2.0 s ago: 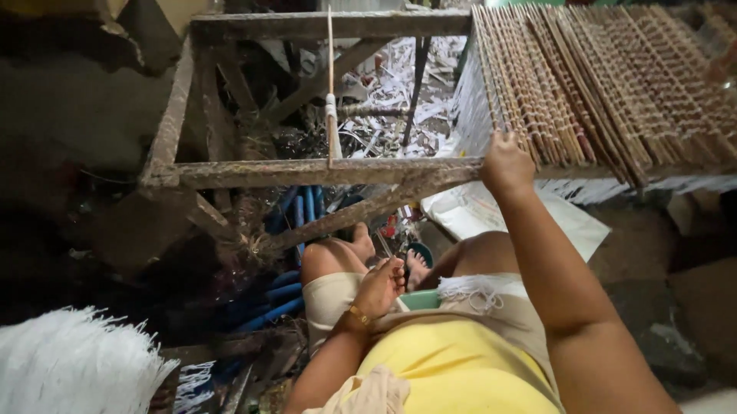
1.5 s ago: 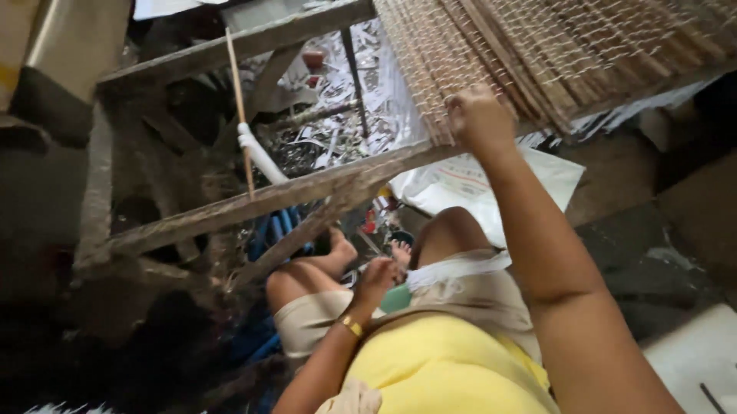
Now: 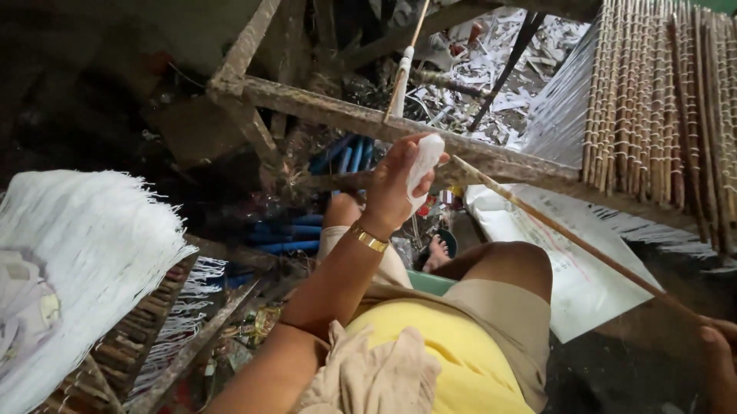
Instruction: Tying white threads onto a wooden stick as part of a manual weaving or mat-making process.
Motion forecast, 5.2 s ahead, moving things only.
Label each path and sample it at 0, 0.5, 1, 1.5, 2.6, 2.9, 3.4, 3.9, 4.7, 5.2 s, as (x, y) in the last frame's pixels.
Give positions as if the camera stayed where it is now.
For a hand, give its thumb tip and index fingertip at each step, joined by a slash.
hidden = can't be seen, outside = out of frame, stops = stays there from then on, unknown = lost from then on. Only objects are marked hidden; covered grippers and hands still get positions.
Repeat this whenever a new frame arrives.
light brown wooden stick: (605, 259) (607, 271) (556, 256) (549, 265) (483, 213) (477, 208) (479, 206) (479, 211) (473, 205) (466, 208)
bundle of white threads: (424, 167) (446, 179) (431, 211) (495, 263) (507, 255) (492, 260) (497, 258) (498, 258) (500, 249) (497, 251)
left hand: (411, 148)/(429, 140) (440, 171)/(450, 156) (435, 171)/(452, 163) (365, 203)/(423, 188) (490, 244)/(500, 234) (473, 220)/(479, 194) (468, 221)/(474, 210) (474, 221)/(474, 227) (490, 243)/(495, 236) (485, 241)/(498, 239)
right hand: (707, 327)/(700, 319) (687, 328)/(685, 322) (644, 309)/(636, 312) (527, 264)/(528, 245) (508, 242)/(527, 243) (516, 241)/(532, 246) (515, 239)/(534, 244) (513, 237)/(534, 245) (522, 233)/(520, 234) (494, 238)/(519, 238)

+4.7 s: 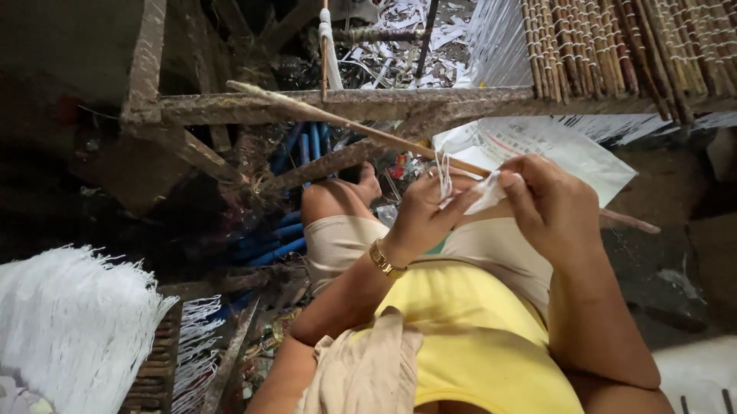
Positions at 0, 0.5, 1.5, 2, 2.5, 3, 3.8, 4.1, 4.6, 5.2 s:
light brown wooden stick: (447, 160) (441, 165) (469, 159) (476, 158) (514, 129) (532, 88) (412, 137) (409, 134) (397, 132) (394, 127)
bundle of white threads: (486, 193) (482, 196) (479, 202) (467, 197) (524, 177) (545, 167) (489, 205) (495, 201) (493, 197) (483, 202)
left hand: (476, 193)/(479, 185) (471, 194)/(482, 187) (413, 161)/(419, 156) (346, 140)/(351, 146) (341, 127)/(354, 124) (427, 168)/(426, 173) (433, 165)/(448, 165) (464, 171)/(475, 173) (484, 186)/(491, 179) (465, 175)/(471, 176)
right hand: (504, 174)/(502, 174) (479, 188)/(503, 179) (515, 173)/(528, 172) (507, 168)/(518, 167) (568, 142)/(574, 154) (621, 110)/(607, 127) (525, 175)/(538, 172) (532, 173)/(535, 176) (502, 185)/(520, 172) (512, 176)/(523, 168)

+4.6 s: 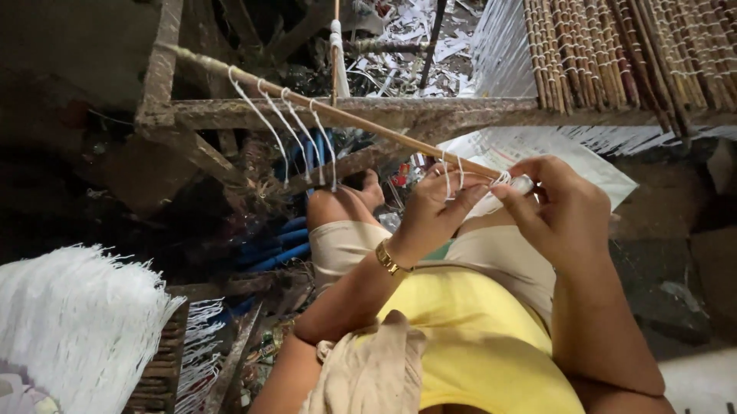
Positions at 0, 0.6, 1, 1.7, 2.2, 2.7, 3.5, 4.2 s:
light brown wooden stick: (397, 137) (395, 132) (405, 146) (430, 136) (471, 63) (381, 131) (349, 108) (339, 124)
bundle of white threads: (489, 200) (480, 205) (479, 203) (476, 208) (542, 179) (482, 202) (480, 199) (478, 210)
left hand: (481, 189)/(488, 183) (462, 178)/(468, 179) (432, 172)/(431, 164) (347, 136)/(352, 128) (346, 182)/(361, 195) (449, 160)/(463, 149) (450, 172)/(463, 180) (470, 194)/(476, 193)
right hand: (498, 189)/(516, 176) (508, 180)/(519, 172) (510, 179)/(501, 172) (526, 172)/(523, 170) (601, 138)/(595, 131) (534, 180)/(527, 175) (518, 175)/(511, 177) (502, 185)/(509, 182)

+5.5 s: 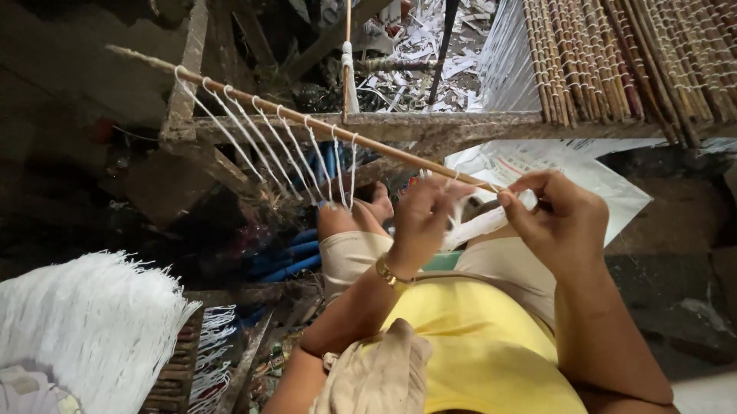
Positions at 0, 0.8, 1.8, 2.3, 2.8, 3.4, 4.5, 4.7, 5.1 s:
light brown wooden stick: (346, 135) (354, 136) (339, 127) (370, 127) (384, 109) (330, 122) (242, 153) (236, 160) (285, 143)
bundle of white threads: (481, 223) (481, 220) (480, 216) (476, 209) (502, 211) (486, 218) (502, 248) (507, 251) (504, 257)
left hand: (456, 192)/(471, 188) (447, 196)/(453, 188) (432, 179)/(443, 199) (376, 163)/(386, 160) (406, 212)/(411, 217) (489, 200)/(482, 204) (378, 175)/(389, 168) (371, 175)/(384, 169) (447, 196)/(457, 184)
right hand: (503, 195)/(517, 196) (534, 194)/(505, 182) (500, 192)/(497, 183) (518, 179)/(514, 179) (543, 161)/(538, 155) (509, 190)/(508, 185) (569, 252)/(562, 242) (568, 261)/(581, 248) (496, 205)/(483, 193)

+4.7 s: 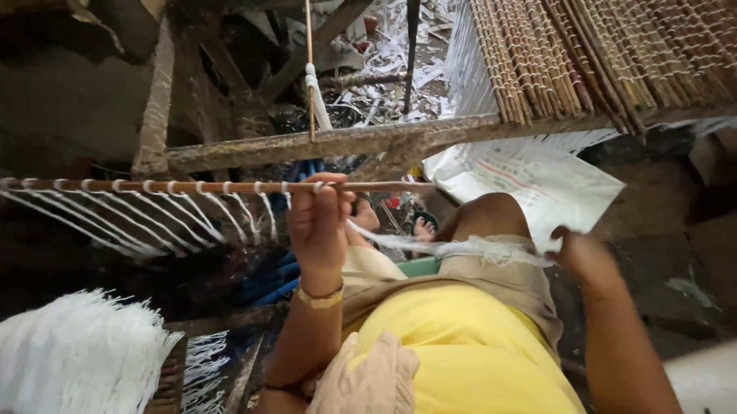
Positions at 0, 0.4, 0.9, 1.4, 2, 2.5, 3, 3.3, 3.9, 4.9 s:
light brown wooden stick: (201, 186) (247, 167) (249, 152) (260, 104) (383, 72) (458, 53) (473, 39) (484, 38) (482, 44) (482, 44)
bundle of white threads: (484, 248) (474, 255) (474, 255) (474, 255) (474, 255) (474, 255) (474, 255) (474, 255) (483, 249) (431, 180)
dark brown wooden stick: hidden hidden hidden hidden hidden hidden hidden hidden (591, 30) (568, 245)
left hand: (327, 189)/(342, 181) (403, 201)/(411, 189) (398, 189)/(411, 184) (396, 193)/(407, 209) (383, 220)/(394, 230) (388, 224)/(397, 230) (390, 228)/(396, 235) (397, 232)/(398, 239) (534, 278)/(523, 266) (423, 172)/(429, 166)
right hand: (542, 252)/(553, 238) (447, 205)/(435, 195) (456, 195)/(439, 180) (479, 166)/(451, 149) outside (482, 108)/(486, 82) (493, 120)/(491, 113) (500, 121)/(501, 113) (619, 103)/(631, 102) (475, 209)/(497, 212)

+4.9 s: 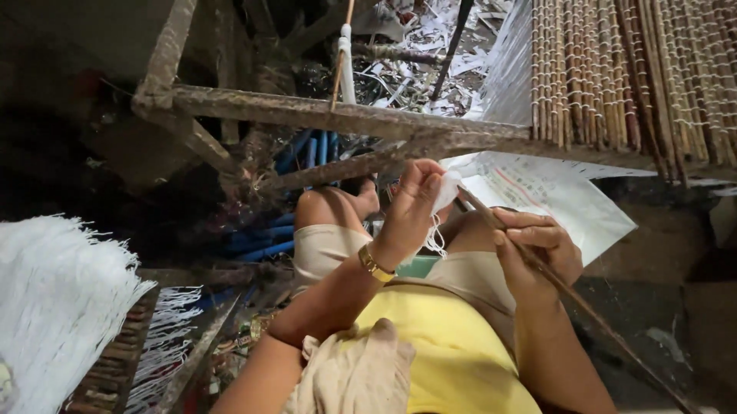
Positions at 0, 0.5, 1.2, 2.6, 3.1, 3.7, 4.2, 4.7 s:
bundle of white threads: (443, 195) (454, 201) (351, 182) (436, 237) (439, 229) (441, 237) (441, 233) (434, 232)
dark brown wooden stick: (570, 293) (590, 283) (495, 187) (430, 190) (427, 176) (409, 186) (400, 194) (416, 188)
left hand: (435, 176)/(443, 171) (460, 204)/(458, 184) (306, 145)/(312, 139) (403, 192)/(416, 198) (420, 200)/(409, 189) (394, 179)/(383, 177) (432, 220)/(437, 216) (420, 203)/(428, 205)
right hand: (480, 230)/(504, 240) (502, 224)/(520, 225) (702, 223)/(691, 222) (480, 213)/(478, 211) (480, 206)/(483, 197) (457, 225)/(462, 202) (460, 224)/(465, 208) (469, 220)/(477, 212)

